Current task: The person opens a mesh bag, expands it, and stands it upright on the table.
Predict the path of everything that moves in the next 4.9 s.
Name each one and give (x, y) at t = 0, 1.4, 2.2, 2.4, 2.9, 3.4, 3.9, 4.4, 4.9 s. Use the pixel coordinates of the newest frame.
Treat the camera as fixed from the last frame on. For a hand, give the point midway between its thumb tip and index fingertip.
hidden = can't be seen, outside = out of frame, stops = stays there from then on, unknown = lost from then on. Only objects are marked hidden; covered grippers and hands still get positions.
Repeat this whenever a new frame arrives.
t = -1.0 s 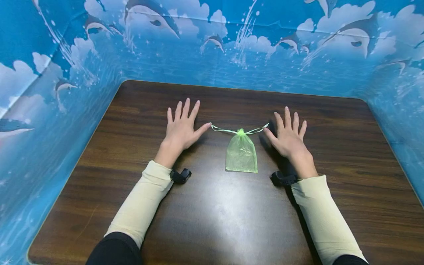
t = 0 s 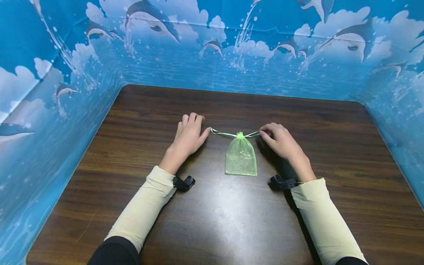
left hand: (202, 123) (225, 144) (225, 143) (225, 142) (224, 141) (222, 139) (225, 138) (225, 139) (223, 135)
right hand: (255, 132) (240, 144) (238, 142) (239, 141) (241, 139) (242, 138) (238, 137) (238, 139) (242, 135)

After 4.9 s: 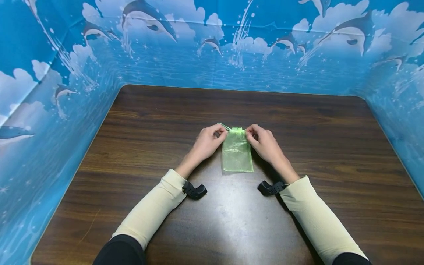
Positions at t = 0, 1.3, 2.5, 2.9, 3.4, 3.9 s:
green mesh drawstring bag: (237, 151) (233, 156) (235, 158) (233, 159) (233, 159) (234, 155)
left hand: (222, 134) (222, 137) (218, 141) (219, 142) (219, 141) (217, 138)
right hand: (241, 133) (237, 139) (243, 142) (237, 142) (241, 142) (245, 140)

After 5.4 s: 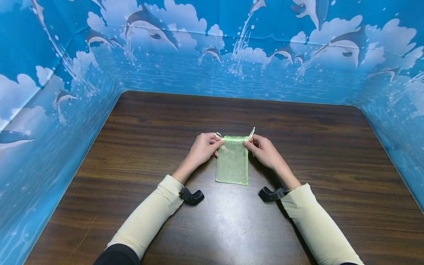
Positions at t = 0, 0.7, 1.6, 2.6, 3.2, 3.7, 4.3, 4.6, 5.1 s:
green mesh drawstring bag: (233, 160) (233, 161) (231, 179) (235, 176) (238, 179) stops
left hand: (220, 142) (220, 140) (226, 154) (225, 155) (221, 154) stops
right hand: (241, 145) (241, 146) (233, 152) (238, 154) (241, 151) (239, 151) (240, 150) (239, 154) (242, 155)

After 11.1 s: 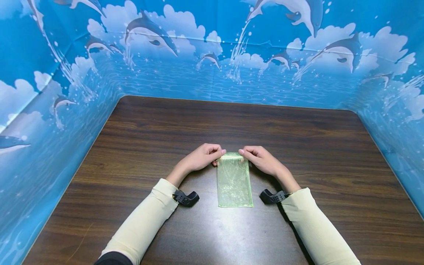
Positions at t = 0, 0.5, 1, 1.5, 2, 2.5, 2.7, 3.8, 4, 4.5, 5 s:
green mesh drawstring bag: (235, 180) (234, 179) (237, 159) (231, 142) (235, 143) (242, 149) (238, 150) (245, 156) (245, 148) (241, 147) (249, 151)
left hand: (217, 157) (219, 155) (213, 142) (205, 133) (209, 133) (237, 143) (238, 143) (245, 143) (241, 138) (242, 138) (247, 145)
right hand: (237, 157) (239, 156) (242, 135) (240, 144) (241, 146) (241, 142) (243, 141) (245, 136) (248, 131) (242, 141) (244, 142)

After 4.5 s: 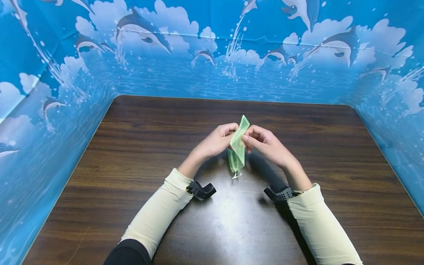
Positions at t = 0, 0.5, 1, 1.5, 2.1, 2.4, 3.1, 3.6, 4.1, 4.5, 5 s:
green mesh drawstring bag: (238, 146) (246, 150) (242, 149) (243, 148) (240, 150) (240, 143) (241, 141) (243, 136) (246, 145) (244, 146) (243, 149)

